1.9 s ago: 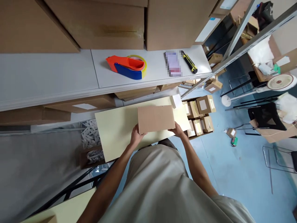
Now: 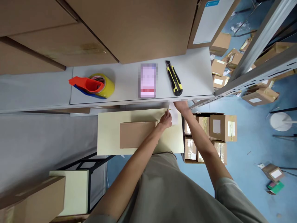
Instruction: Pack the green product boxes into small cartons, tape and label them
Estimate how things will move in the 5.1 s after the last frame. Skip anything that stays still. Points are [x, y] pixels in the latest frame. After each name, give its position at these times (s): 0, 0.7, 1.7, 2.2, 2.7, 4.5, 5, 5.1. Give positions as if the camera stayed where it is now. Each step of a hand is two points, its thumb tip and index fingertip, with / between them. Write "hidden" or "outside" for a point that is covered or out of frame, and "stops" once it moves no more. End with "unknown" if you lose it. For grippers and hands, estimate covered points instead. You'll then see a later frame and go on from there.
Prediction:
white adhesive label: [173, 113] [177, 115] [174, 107] [152, 135] [108, 153] [74, 166] [86, 158] [87, 158]
left hand: [170, 123]/[170, 113] [173, 124]/[173, 112] [178, 123]/[174, 112] [147, 134]/[150, 126] [88, 167]/[106, 157] [73, 166]/[80, 163] unknown
right hand: [173, 99]/[170, 93] [182, 108]/[182, 110] [180, 109]/[180, 108] [154, 138]/[157, 137] [113, 149]/[128, 143] [67, 169]/[74, 166] [80, 160]/[95, 156] [81, 161]/[97, 156]

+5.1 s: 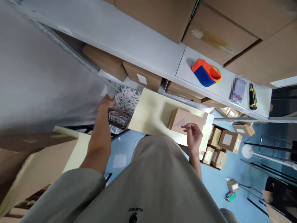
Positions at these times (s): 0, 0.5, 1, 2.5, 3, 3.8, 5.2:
white adhesive label: [181, 124] [193, 126] [195, 129] [191, 124] [188, 123] stops
right hand: [188, 124]/[186, 125] [203, 126]/[199, 128] [211, 136]/[205, 136] [200, 122]/[199, 125] [196, 121]/[195, 123] [194, 122]/[194, 120] [178, 132]/[179, 122]

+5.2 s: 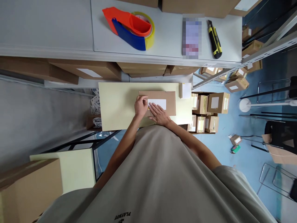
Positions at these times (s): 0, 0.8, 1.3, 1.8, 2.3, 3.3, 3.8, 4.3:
small brown carton: [158, 103] [158, 103] [157, 104] [158, 102] [155, 116] [209, 112] [211, 105] [211, 105]
left hand: [144, 100]/[147, 97] [146, 98]/[145, 97] [147, 108]/[144, 100] [138, 108]/[141, 109] [141, 114]/[140, 113] [216, 105]/[217, 101] [212, 125]/[210, 124] [174, 135]/[170, 128]
right hand: [149, 118]/[148, 106] [143, 111]/[145, 100] [165, 114]/[170, 104] [170, 113]/[174, 109] [170, 120]/[169, 119] [223, 128]/[216, 123] [216, 122]/[211, 119] [182, 127]/[178, 122]

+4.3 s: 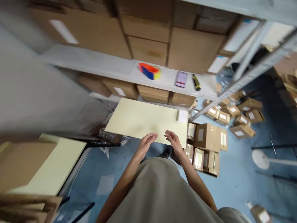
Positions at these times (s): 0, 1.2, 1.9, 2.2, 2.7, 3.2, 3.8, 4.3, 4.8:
left hand: [155, 136]/[156, 134] outside outside outside unknown
right hand: [166, 134]/[165, 132] outside outside outside outside outside outside outside outside

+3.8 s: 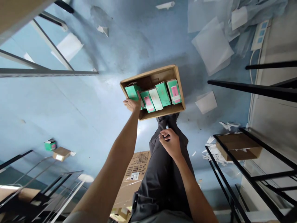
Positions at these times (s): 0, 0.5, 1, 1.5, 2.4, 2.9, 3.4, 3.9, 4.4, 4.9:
green product box: [134, 94] [146, 112] outside outside outside outside outside outside outside outside
left hand: [140, 100]/[131, 99] [148, 117]/[139, 115] outside outside outside outside unknown
right hand: [160, 135]/[160, 135] [164, 142]/[165, 136] unknown

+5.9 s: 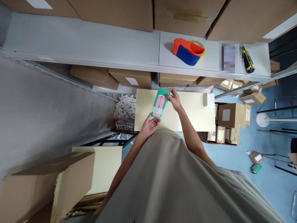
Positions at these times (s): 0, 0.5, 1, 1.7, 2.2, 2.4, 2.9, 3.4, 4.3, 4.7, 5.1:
green product box: [160, 103] [159, 105] [159, 105] [158, 105] [162, 104] [161, 105] [159, 110] [161, 107] [154, 113] [152, 117] [141, 108]
left hand: [150, 112]/[157, 116] [154, 113]/[158, 117] [159, 120]/[156, 117] [158, 119]/[156, 118] [154, 114]/[153, 115] [158, 118]/[155, 116] unknown
right hand: [166, 92]/[166, 91] [160, 93]/[161, 91] [160, 95]/[161, 92] [162, 93]/[161, 93] [168, 95]/[169, 94] [167, 96]/[169, 95] [162, 119]/[161, 114] [163, 115]/[162, 108] [158, 117]/[158, 123] [159, 110]/[158, 116] [145, 101]/[145, 98]

